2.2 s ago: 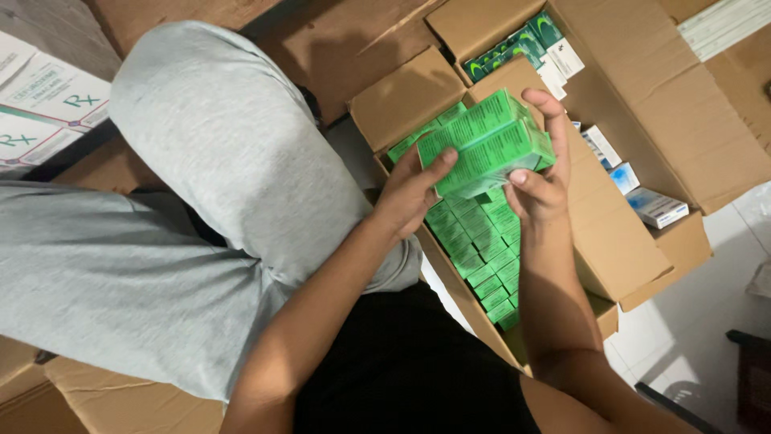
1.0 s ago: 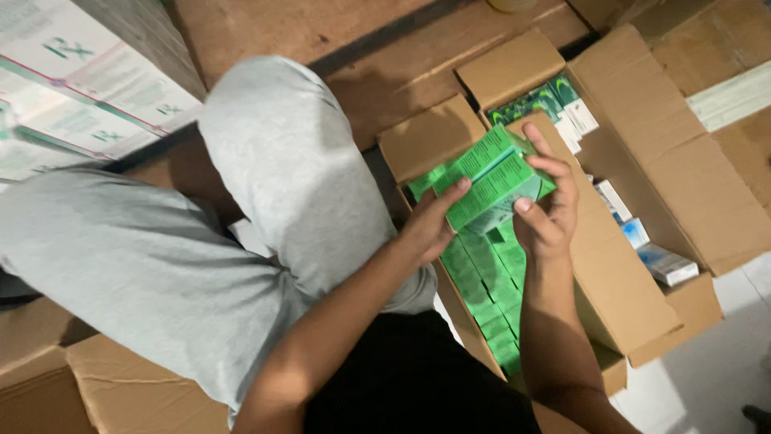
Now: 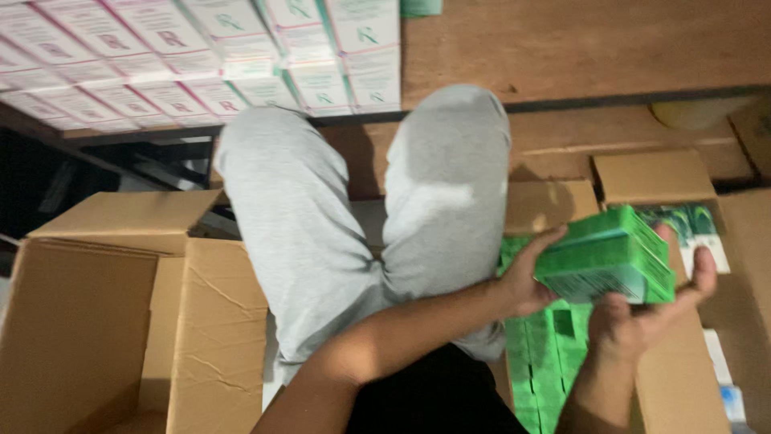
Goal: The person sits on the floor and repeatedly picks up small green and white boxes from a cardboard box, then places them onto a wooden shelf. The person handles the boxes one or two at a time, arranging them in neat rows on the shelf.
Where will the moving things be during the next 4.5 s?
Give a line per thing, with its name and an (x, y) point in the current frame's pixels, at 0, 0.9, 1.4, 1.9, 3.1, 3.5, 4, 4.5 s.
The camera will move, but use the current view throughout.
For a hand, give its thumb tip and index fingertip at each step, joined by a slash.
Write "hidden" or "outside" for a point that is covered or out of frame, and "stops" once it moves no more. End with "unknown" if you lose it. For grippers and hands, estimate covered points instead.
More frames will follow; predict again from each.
green and white Ceftriaxone box: (596, 229) (618, 243) (590, 237) (591, 239) (603, 217) (606, 244) (595, 230) (458, 35)
green and white Ceftriaxone box: (602, 270) (609, 278) (654, 262) (670, 263) (603, 256) (640, 253) (686, 266) outside
left hand: (559, 229)/(584, 237) (553, 228)/(604, 245) (592, 258)/(585, 221) (583, 248)/(591, 230) (590, 258)/(579, 222) (592, 306)/(595, 238) (610, 291)/(609, 226) (510, 69)/(476, 29)
right hand: (611, 297)/(697, 252) (572, 283)/(695, 250) (650, 267)/(662, 241) (648, 264)/(733, 230) (605, 256)/(633, 231) (572, 261)/(665, 259) (708, 293)/outside (661, 23)/(661, 1)

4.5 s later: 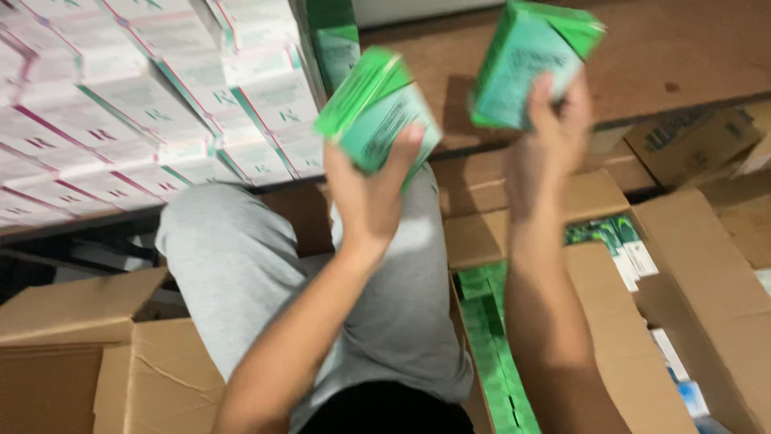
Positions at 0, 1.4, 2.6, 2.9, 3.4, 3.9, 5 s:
green and white Ceftriaxone box: (379, 115) (347, 77) hidden hidden hidden hidden hidden
green and white Ceftriaxone box: (534, 66) (340, 38) hidden hidden hidden hidden hidden
left hand: (427, 139)/(394, 108) (437, 195)/(344, 171) (492, 263)/(487, 251) (499, 268)/(491, 254) (501, 273)/(494, 257) (498, 275)/(493, 261) (506, 281)/(503, 271)
right hand: (542, 89)/(539, 70) (362, 88)/(375, 53) (508, 334)/(522, 307) (502, 332)/(513, 300) (499, 320)/(518, 308) (493, 316)/(521, 308) (507, 316)/(530, 305)

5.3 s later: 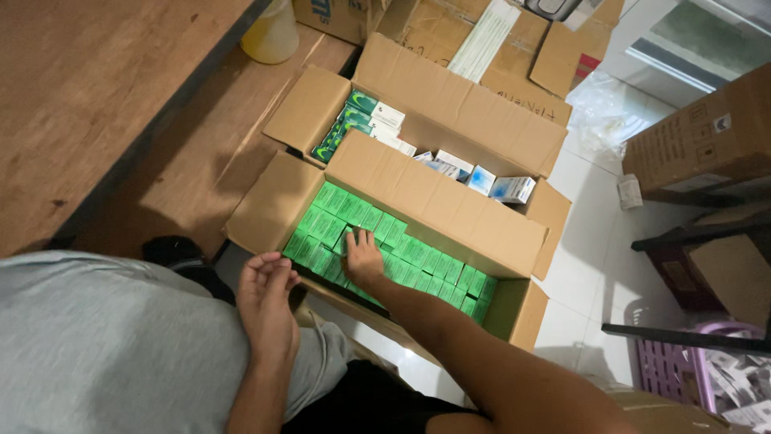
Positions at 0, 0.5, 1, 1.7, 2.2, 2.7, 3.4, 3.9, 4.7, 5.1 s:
green and white Ceftriaxone box: hidden hidden (337, 235) (258, 253) (262, 270) (262, 258) (246, 261) (241, 275) outside outside
green and white Ceftriaxone box: hidden hidden (349, 242) (287, 285) (329, 231) (309, 233) (283, 276) (280, 304) outside outside
left hand: (285, 264)/(276, 258) (283, 266)/(275, 258) (303, 266)/(278, 252) (298, 284)/(245, 252) (257, 272)/(239, 250) (273, 268)/(245, 248) (282, 274)/(225, 243) (274, 288)/(210, 252) outside outside
right hand: (345, 256)/(350, 232) (344, 260)/(348, 232) (339, 265)/(347, 216) (317, 298)/(295, 226) (343, 256)/(335, 210) (318, 247)/(335, 213) (291, 291)/(299, 202) (310, 283)/(310, 210) outside outside

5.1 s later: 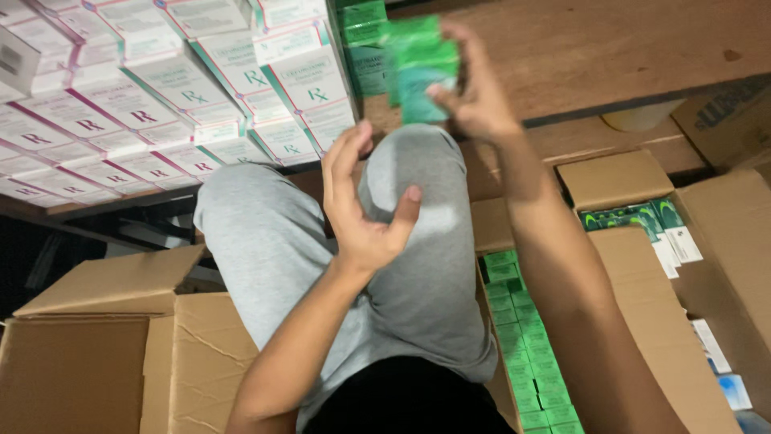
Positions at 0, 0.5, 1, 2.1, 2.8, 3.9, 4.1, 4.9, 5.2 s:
green and white Ceftriaxone box: (411, 42) (367, 64) hidden hidden hidden hidden hidden hidden hidden
green and white Ceftriaxone box: (428, 82) (373, 104) hidden hidden hidden (370, 114) (370, 114) (370, 114) hidden
green and white Ceftriaxone box: hidden hidden hidden (570, 316) (561, 307) (555, 247) (556, 228) (430, 65) (375, 86)
green and white Ceftriaxone box: hidden hidden hidden hidden (590, 321) (589, 273) (560, 268) (444, 110) (390, 126)
left hand: (409, 189)/(361, 129) (403, 189)/(363, 142) (491, 228)/(488, 200) (517, 269)/(514, 266) (549, 293)/(535, 265) (543, 262)/(543, 241) (563, 298)/(539, 240) (437, 159)/(361, 127) (407, 173)/(364, 151)
right hand: (426, 94)/(443, 29) (379, 112)/(397, 73) (561, 167)/(568, 156) (557, 332)/(578, 319) (601, 351)/(609, 294) (576, 263)/(613, 242) (587, 268)/(590, 243) (464, 128)/(450, 44) (400, 137)/(381, 68)

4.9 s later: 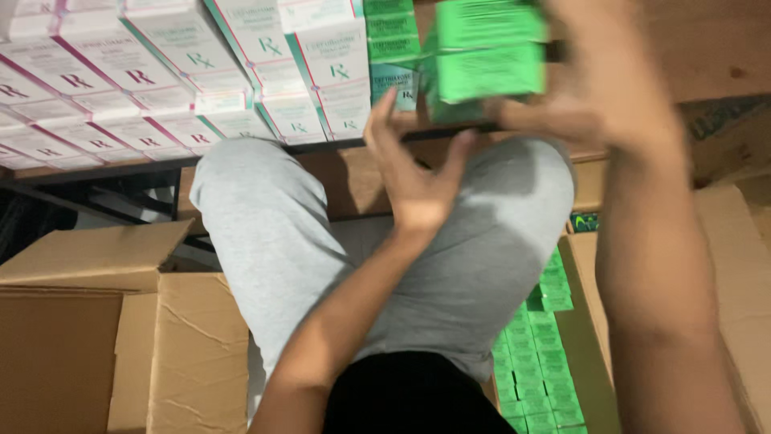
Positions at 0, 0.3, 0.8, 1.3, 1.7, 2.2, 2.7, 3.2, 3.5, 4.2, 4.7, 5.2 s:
green and white Ceftriaxone box: (488, 24) (412, 48) (407, 50) (402, 46) (400, 57) (401, 109) stops
green and white Ceftriaxone box: (488, 80) (418, 95) (412, 98) (405, 96) (403, 104) (400, 103) (434, 64) outside outside hidden hidden hidden
left hand: (466, 135)/(391, 92) (426, 149)/(382, 121) (442, 170)/(396, 130) (442, 169)/(399, 127) (439, 163)/(396, 136) (439, 166)/(393, 136) (452, 162)/(424, 127) (429, 122)/(424, 106) (430, 121)/(429, 105) (453, 137)/(435, 110) (540, 278)/(526, 242) (525, 269)/(511, 246)
right hand: (504, 102)/(509, 4) (426, 107)/(416, 29) (418, 105)/(416, 30) (420, 122)/(413, 26) (412, 128)/(406, 26) (412, 117)/(416, 56) (451, 66)/(470, 15) outside outside (550, 98)/(579, 55) (534, 372)/(546, 354) (541, 299)/(553, 281)

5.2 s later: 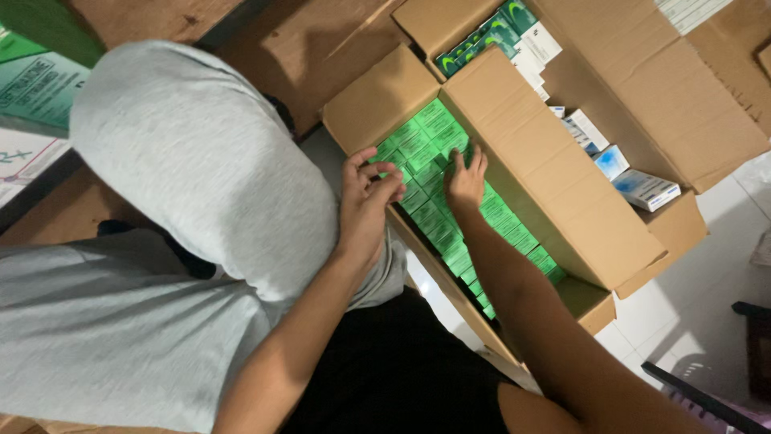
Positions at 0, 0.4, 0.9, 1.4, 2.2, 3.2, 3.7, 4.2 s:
green and white Ceftriaxone box: (461, 160) (454, 149) (436, 188) (365, 218) (192, 266) (135, 267) (27, 332) outside
green and white Ceftriaxone box: hidden hidden (448, 220) outside outside hidden hidden hidden
left hand: (393, 173)/(372, 150) (409, 165)/(383, 138) (448, 231)/(395, 172) (432, 300)/(314, 230) (155, 301)/(102, 221) (238, 309)/(92, 249) (241, 367)/outside (56, 270)/outside
right hand: (448, 170)/(451, 146) (445, 164)/(462, 144) (464, 201)/(491, 160) (410, 265)/(436, 191) (331, 297)/(331, 182) (283, 337)/(210, 201) (290, 274)/(223, 126) (264, 41)/outside

